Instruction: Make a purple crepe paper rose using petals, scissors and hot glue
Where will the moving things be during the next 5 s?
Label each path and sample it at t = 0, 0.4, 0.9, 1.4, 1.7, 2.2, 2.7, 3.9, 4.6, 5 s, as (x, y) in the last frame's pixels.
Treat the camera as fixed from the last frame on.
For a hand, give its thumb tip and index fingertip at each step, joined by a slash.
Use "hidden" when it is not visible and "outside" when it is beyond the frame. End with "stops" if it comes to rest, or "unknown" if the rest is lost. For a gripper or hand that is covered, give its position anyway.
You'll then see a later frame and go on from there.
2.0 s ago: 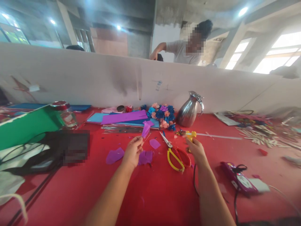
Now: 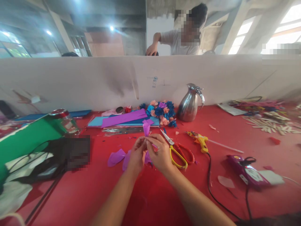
purple crepe paper rose bud: (147, 128) (143, 128) (147, 132) (147, 138) (142, 134) (149, 134) (144, 136) (143, 129) (148, 135) (147, 130)
right hand: (149, 143)/(142, 138) (145, 148)/(138, 142) (150, 140)/(148, 138) (146, 143)/(146, 143) (149, 140)/(150, 136) (151, 138)/(151, 141) (161, 132)/(161, 141) (154, 136)/(152, 135) (161, 132)/(158, 135) (156, 135)/(154, 137)

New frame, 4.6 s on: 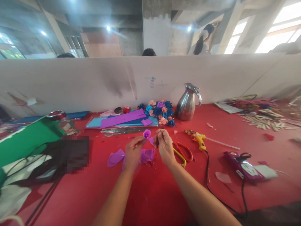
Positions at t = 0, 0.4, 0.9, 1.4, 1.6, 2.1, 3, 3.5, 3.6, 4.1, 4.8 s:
purple crepe paper rose bud: (147, 134) (146, 130) (114, 126) (114, 124) (106, 124) (114, 127) (114, 127) (125, 126) (129, 125) (138, 126) (144, 128)
purple crepe paper petal: hidden hidden hidden hidden hidden hidden (131, 143) (143, 142) (144, 141) (145, 140) (147, 139)
left hand: (146, 140)/(146, 138) (147, 140)/(147, 139) (123, 133)/(120, 135) (121, 132)/(117, 134) (117, 132)/(113, 135) (121, 133)/(117, 134) (121, 134)/(118, 135) (130, 136)/(126, 133) (134, 136)/(134, 135) (143, 139)/(143, 138) (147, 141)/(147, 139)
right hand: (159, 131)/(156, 135) (155, 134)/(153, 136) (160, 132)/(158, 136) (147, 150)/(145, 151) (147, 149)/(145, 150) (135, 154)/(134, 153) (138, 142)/(136, 142) (147, 141)/(149, 138) (148, 141)/(149, 137) (149, 141)/(150, 135) (150, 142)/(147, 137)

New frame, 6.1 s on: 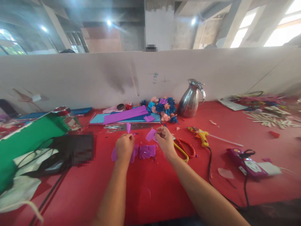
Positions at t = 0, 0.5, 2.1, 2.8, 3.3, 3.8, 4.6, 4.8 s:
purple crepe paper rose bud: (128, 127) (134, 123) (136, 123) (138, 125) (136, 126) (134, 126) (143, 129) (145, 129)
yellow hot glue gun: (202, 136) (202, 136) (202, 136) (202, 136) (202, 136) (194, 132) (161, 131) (159, 133)
purple crepe paper petal: (151, 134) (150, 134) (149, 135) (149, 130) (146, 133) (144, 135) stops
left hand: (132, 137)/(134, 137) (128, 128)/(131, 127) (144, 133)/(142, 132) (147, 133)/(144, 138) unknown
right hand: (156, 135)/(157, 131) (156, 133)/(157, 131) (154, 134)/(156, 131) (156, 133)/(155, 132) (186, 125)/(184, 123) (194, 135)/(196, 136) (159, 137)/(162, 136) (156, 139)/(158, 136)

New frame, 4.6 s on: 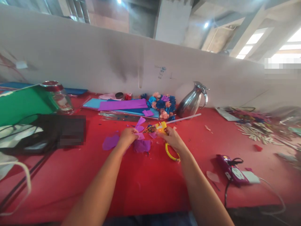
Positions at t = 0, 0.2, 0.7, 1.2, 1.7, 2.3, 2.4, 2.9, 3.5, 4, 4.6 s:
purple crepe paper rose bud: (141, 122) (142, 123) (143, 123) (143, 124) (143, 124) (136, 114) (135, 113) (135, 115) (148, 117) (141, 115) (146, 118)
yellow hot glue gun: (160, 127) (157, 129) (157, 130) (158, 130) (156, 130) (184, 132) (188, 132) stops
purple crepe paper petal: (140, 129) (140, 129) (140, 130) (140, 129) (140, 130) (140, 127) (140, 125) (148, 125) (151, 129) (155, 132) (162, 126)
left hand: (137, 137)/(139, 135) (138, 137)/(139, 135) (139, 136)/(139, 135) (139, 137)/(140, 136) (138, 137)/(139, 134) (139, 126)/(137, 125) (140, 125)/(137, 123) (148, 127)/(143, 127) (144, 124)/(142, 128) (144, 125)/(142, 125) (149, 130)/(146, 129)

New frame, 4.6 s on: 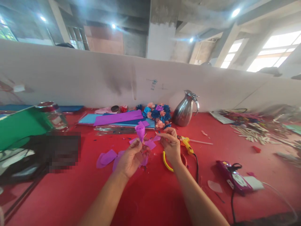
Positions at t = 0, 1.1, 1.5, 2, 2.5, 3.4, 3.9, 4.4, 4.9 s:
purple crepe paper rose bud: (141, 131) (160, 145) (160, 149) (140, 131) (150, 136) (153, 140) (151, 138) (146, 137) (144, 136)
purple crepe paper petal: (157, 138) (154, 145) (157, 137) (152, 141) (155, 143) (153, 145) (153, 143) (152, 141) (151, 140)
left hand: (144, 143)/(141, 142) (153, 149)/(152, 154) (152, 149)/(153, 154) (144, 142)/(140, 142) (148, 146)/(144, 147) (149, 146)/(146, 148) (147, 144)/(147, 145) stops
right hand: (160, 136)/(157, 135) (155, 138)/(154, 143) (159, 136)/(160, 140) (156, 139)/(157, 139) (158, 143)/(159, 144) (155, 143)/(159, 145) (157, 142)/(157, 143) (164, 138)/(156, 139) (148, 144)/(147, 142)

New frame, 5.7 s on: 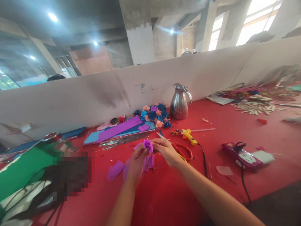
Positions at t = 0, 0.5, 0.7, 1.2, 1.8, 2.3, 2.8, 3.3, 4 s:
purple crepe paper rose bud: (147, 145) (146, 143) (147, 143) (149, 142) (146, 142) (143, 146) (143, 144) (141, 142) (142, 149)
purple crepe paper petal: (150, 148) (149, 146) (148, 145) (150, 145) (147, 144) (145, 148) (144, 147) (143, 144) (143, 150)
left hand: (150, 148)/(151, 147) (148, 148)/(149, 147) (148, 148)/(149, 148) (148, 148)/(148, 146) (144, 147)/(146, 143) (146, 152)/(149, 148) (145, 152)/(147, 149) (143, 148)/(146, 147) (149, 151)/(151, 149)
right hand: (150, 144)/(147, 147) (148, 149)/(145, 146) (148, 149)/(145, 145) (146, 150)/(145, 148) (146, 150)/(145, 152) (146, 153)/(147, 156) (145, 154)/(146, 157) (151, 146)/(149, 146) (149, 152)/(147, 148)

